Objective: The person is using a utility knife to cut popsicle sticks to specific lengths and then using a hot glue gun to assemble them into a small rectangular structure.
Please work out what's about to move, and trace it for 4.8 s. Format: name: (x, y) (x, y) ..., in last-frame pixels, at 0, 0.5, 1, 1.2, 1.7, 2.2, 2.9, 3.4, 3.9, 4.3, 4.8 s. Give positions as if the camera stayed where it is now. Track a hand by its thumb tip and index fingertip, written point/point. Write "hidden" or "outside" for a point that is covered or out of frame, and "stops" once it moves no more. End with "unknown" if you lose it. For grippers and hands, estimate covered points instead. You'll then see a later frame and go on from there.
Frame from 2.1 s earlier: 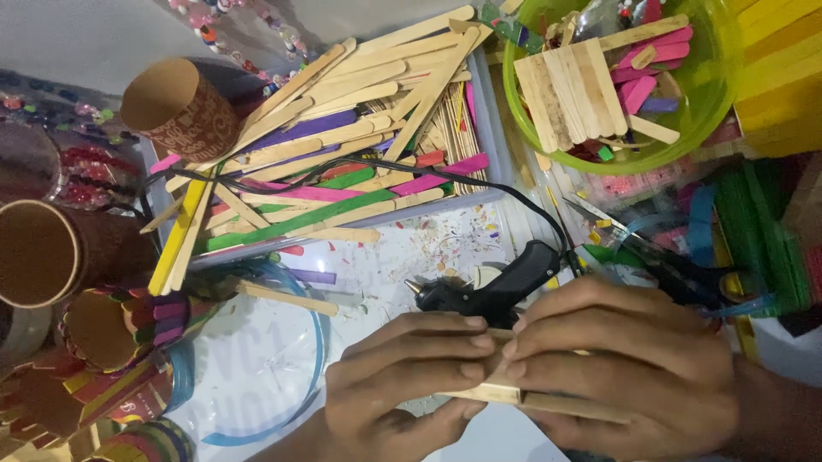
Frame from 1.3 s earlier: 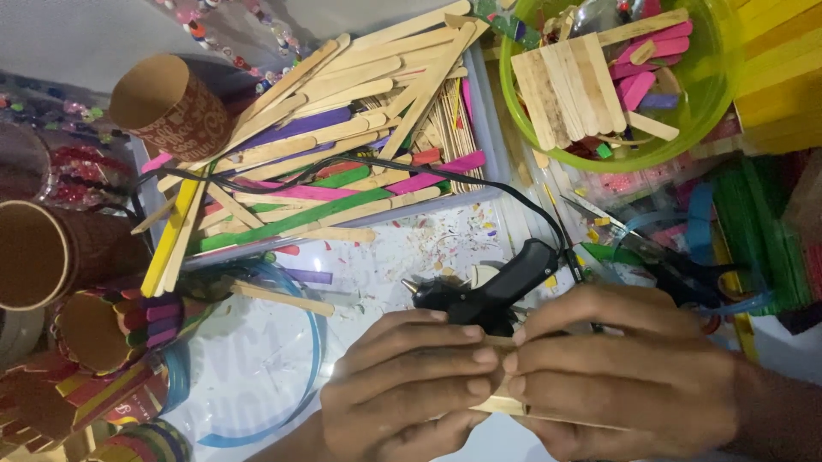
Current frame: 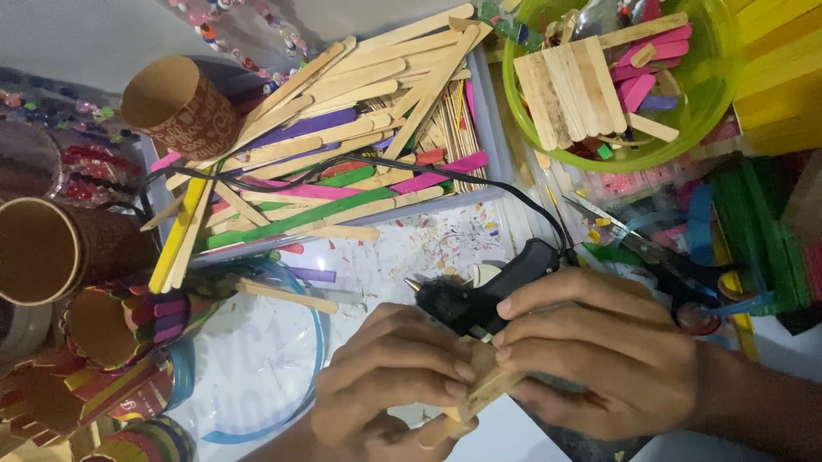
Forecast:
popsicle stick structure: (480, 379) (475, 381) (486, 370) (489, 367) (497, 360) (490, 351) (468, 346) (449, 333) (412, 338) outside (438, 374)
black hot glue gun: (483, 295) (483, 295) (483, 295) (483, 295) (483, 295) (483, 295) (483, 295) (483, 295) (479, 318) (445, 351) (340, 327)
black sandpaper sheet: (593, 439) (593, 439) (593, 439) (593, 439) (593, 439) (593, 439) (593, 439) (593, 439) (593, 439) (593, 439) (475, 437)
left hand: (463, 420)/(462, 388) (460, 397)/(439, 343) (473, 376)/(474, 359) (480, 384)/(474, 366) (481, 355)/(476, 330) (488, 388)/(488, 354) (490, 391)/(467, 339) (470, 371)/(434, 322) (391, 400)/(409, 278) outside/(384, 437) (453, 402)/(450, 341)
right hand: (515, 387)/(503, 357) (509, 392)/(504, 353) (518, 375)/(498, 353) (508, 379)/(497, 362) (513, 347)/(500, 318) (501, 390)/(492, 371) (514, 407)/(514, 365) (515, 405)/(531, 306) (509, 308)/(475, 275) (462, 325)/(435, 328) (493, 385)/(484, 373)

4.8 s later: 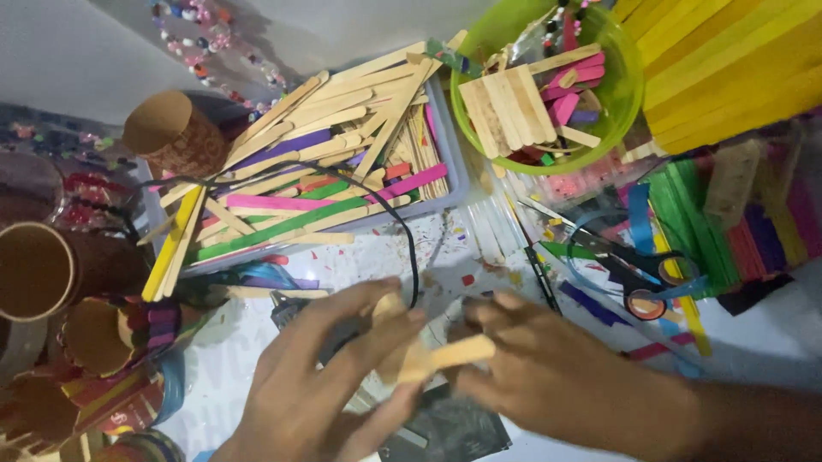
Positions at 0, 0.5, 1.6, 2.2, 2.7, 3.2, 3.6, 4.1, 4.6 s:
popsicle stick structure: (403, 349) (435, 348) (439, 314) (444, 309) (448, 307) (446, 307) (446, 310) (445, 308) (443, 321)
pale yellow utility knife: hidden (515, 315) (552, 278) (504, 307) (511, 315) (505, 325) (502, 319) (515, 342) (502, 325)
black sandpaper sheet: (450, 421) (512, 390) stops
left hand: (418, 374)/(412, 319) (465, 371)/(443, 307) (465, 345)/(450, 311) (463, 340)/(457, 324) (470, 349)/(472, 326) (464, 345)/(472, 324) (466, 353)/(472, 322) (468, 346)/(472, 325) (466, 357)/(466, 316)
right hand: (466, 374)/(458, 364) (536, 357)/(519, 349) (563, 317)/(545, 269) (545, 367)/(511, 308) (552, 385)/(516, 316) (545, 426)/(509, 334) (538, 455)/(506, 331) outside/(524, 345) (532, 436)/(503, 333)

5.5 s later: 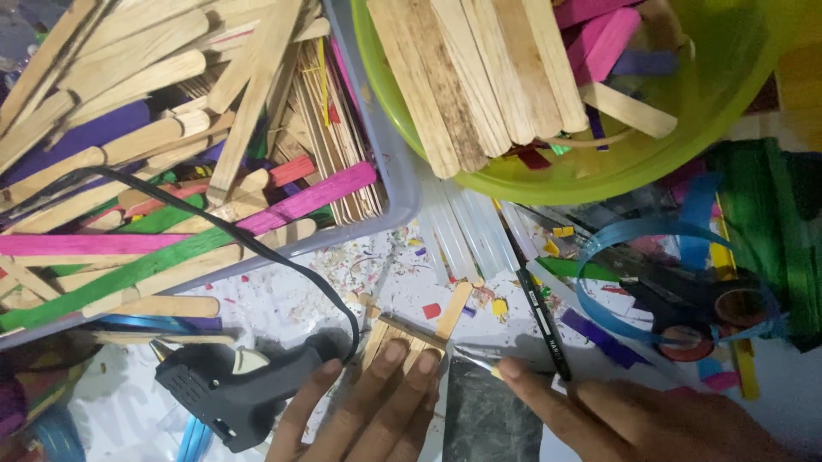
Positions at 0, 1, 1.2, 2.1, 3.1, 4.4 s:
pale yellow utility knife: (498, 371) (492, 371) (503, 371) (482, 367) (492, 367) (542, 340)
left hand: (422, 405)/(439, 386) (426, 410)/(436, 381) (419, 413)/(437, 387) (423, 403)/(437, 379) (427, 400)/(439, 375) (440, 396)/(430, 390)
right hand: outside/(507, 370) outside/(499, 369) outside/(516, 372) (543, 452)/(487, 366) outside/(495, 365) (554, 444)/(546, 310)

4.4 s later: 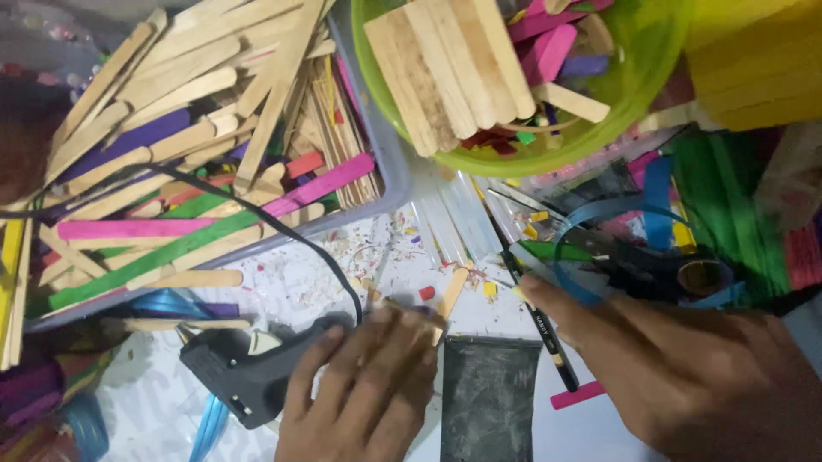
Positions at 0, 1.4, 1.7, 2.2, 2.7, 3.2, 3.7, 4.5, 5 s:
popsicle stick structure: (406, 331) outside outside outside outside outside outside outside outside
pale yellow utility knife: (520, 293) (579, 337) stops
left hand: (438, 364)/(427, 356) outside/(424, 443) outside/(422, 447) outside/(427, 451) outside/(427, 412) outside outside/(422, 442) outside/(422, 450) outside
right hand: (538, 394)/(530, 280) (450, 461)/(428, 442) (446, 457)/(429, 436) (448, 450)/(437, 455) (465, 417)/(452, 438) (445, 430)/outside (462, 459)/(455, 433) outside/(454, 459) outside

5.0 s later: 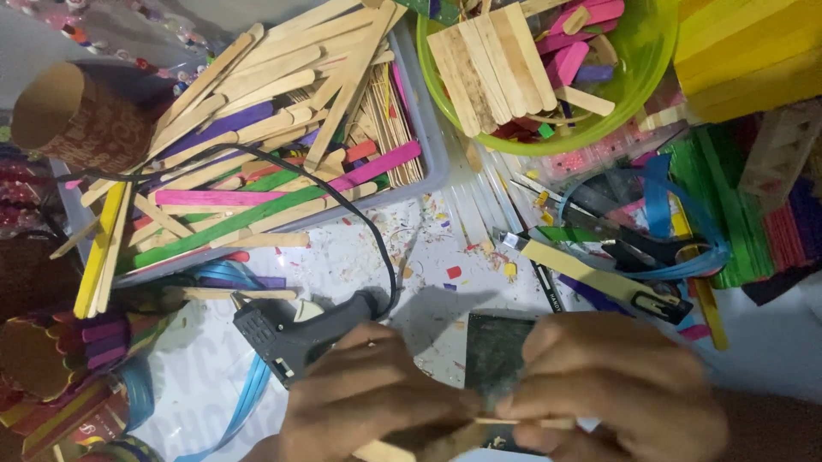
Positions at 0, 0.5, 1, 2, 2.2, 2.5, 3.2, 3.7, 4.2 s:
popsicle stick structure: (417, 445) (425, 424) (416, 394) (410, 385) (411, 383) (434, 455) (418, 397) (422, 438) (415, 388)
left hand: (478, 418)/(473, 411) (457, 443)/(442, 408) (463, 439)/(413, 373) (461, 384)/(435, 354) (464, 381)/(437, 349) (418, 455)/(456, 434) (467, 388)/(448, 371) (462, 458)/(450, 412) (466, 409)/(464, 381)
right hand: (507, 420)/(493, 402) (478, 373)/(457, 372) (491, 371)/(495, 346) outside/(459, 427) (474, 444)/(450, 426) (482, 371)/(461, 363) outside/(450, 442) (480, 369)/(459, 371) (493, 383)/(490, 356)

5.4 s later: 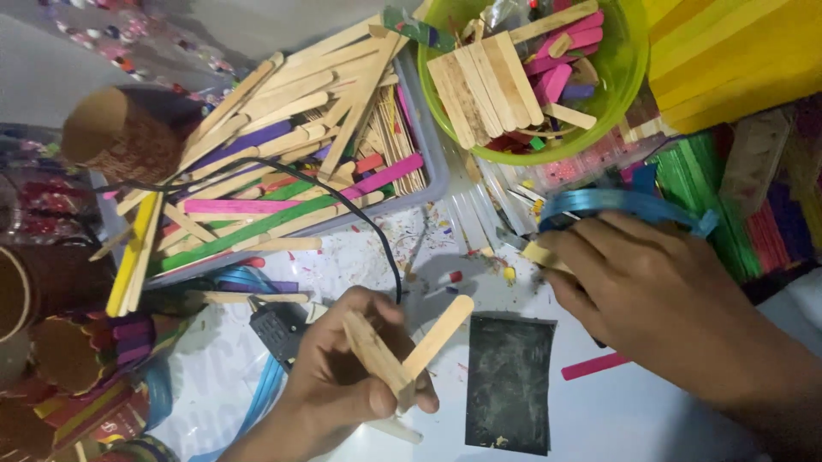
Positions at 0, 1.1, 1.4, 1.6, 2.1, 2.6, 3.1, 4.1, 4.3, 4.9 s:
popsicle stick structure: (381, 359) (398, 357) (390, 359) (392, 366) (389, 391) (391, 389) (389, 395) (396, 393) (411, 381) (429, 387)
pale yellow utility knife: (550, 257) (503, 387) (512, 381) (509, 387) (506, 395) (508, 397) (506, 402) (561, 378) (536, 360) (519, 323)
left hand: (391, 397)/(400, 324) (414, 397)/(414, 356) (403, 400)/(406, 362) (399, 403)/(402, 367) (399, 422)/(394, 391) (405, 418)/(401, 389) (401, 421)/(396, 393) (417, 432)/(408, 390) (443, 418)/(428, 376) (465, 409)/(435, 389)
right hand: (553, 275)/(546, 247) (523, 357)/(489, 333) (541, 372)/(505, 325) (519, 365)/(504, 331) (521, 366)/(483, 326) (527, 372)/(482, 327) (517, 375)/(478, 330) (521, 386)/(509, 319) (500, 405)/(486, 354) (490, 371)/(503, 392)

